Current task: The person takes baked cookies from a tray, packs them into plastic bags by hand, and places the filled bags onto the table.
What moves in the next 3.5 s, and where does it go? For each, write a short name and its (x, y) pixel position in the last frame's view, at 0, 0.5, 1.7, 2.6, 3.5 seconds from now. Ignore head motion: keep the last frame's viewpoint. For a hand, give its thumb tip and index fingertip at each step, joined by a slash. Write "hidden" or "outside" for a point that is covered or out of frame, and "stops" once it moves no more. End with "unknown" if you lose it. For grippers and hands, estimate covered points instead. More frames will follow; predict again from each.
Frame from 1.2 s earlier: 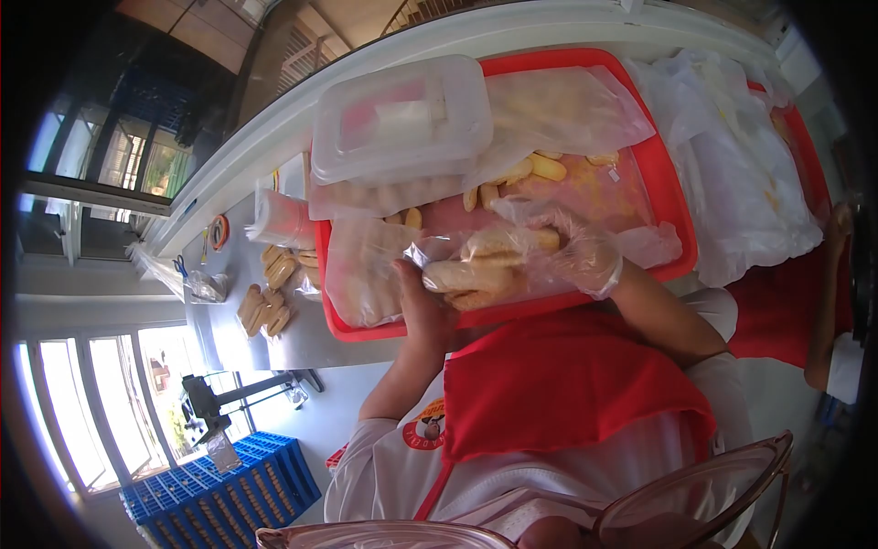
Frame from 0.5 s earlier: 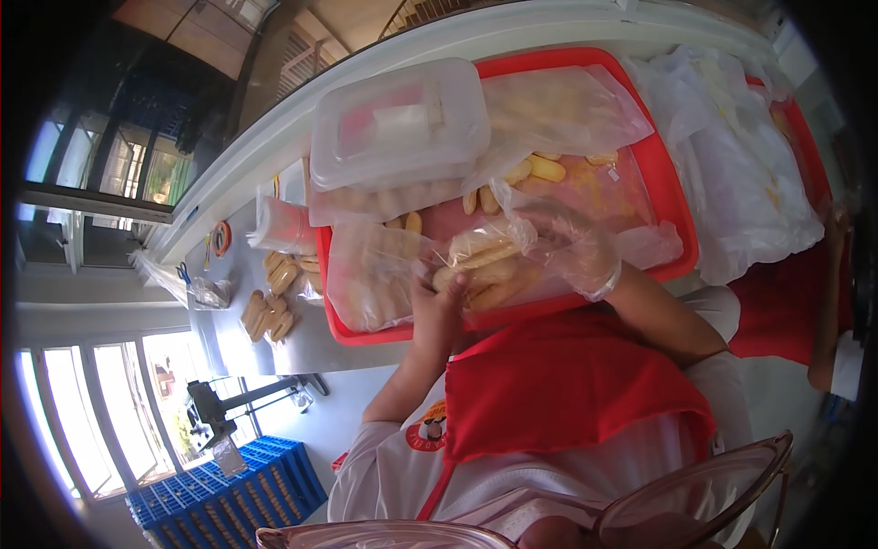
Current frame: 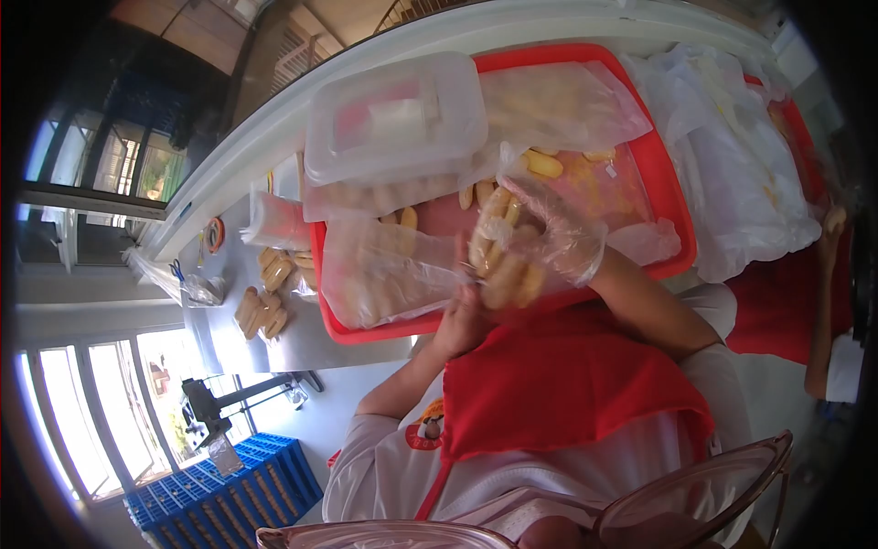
clear plastic bag of cookies: (503, 254) (528, 291) (533, 294) (511, 289) (490, 277)
oblong sandwich cookie: (492, 231) (514, 295) (507, 291) (492, 273) (465, 264)
left hand: (476, 294)/(474, 238) (501, 268)/(503, 246) (519, 325)/(518, 256) (480, 290)/(454, 251) (457, 279)/(442, 249)
right hand: (512, 236)/(507, 190) (511, 263)/(511, 249) (550, 268)/(542, 271) (540, 299)/(546, 280) (546, 291)/(529, 280)

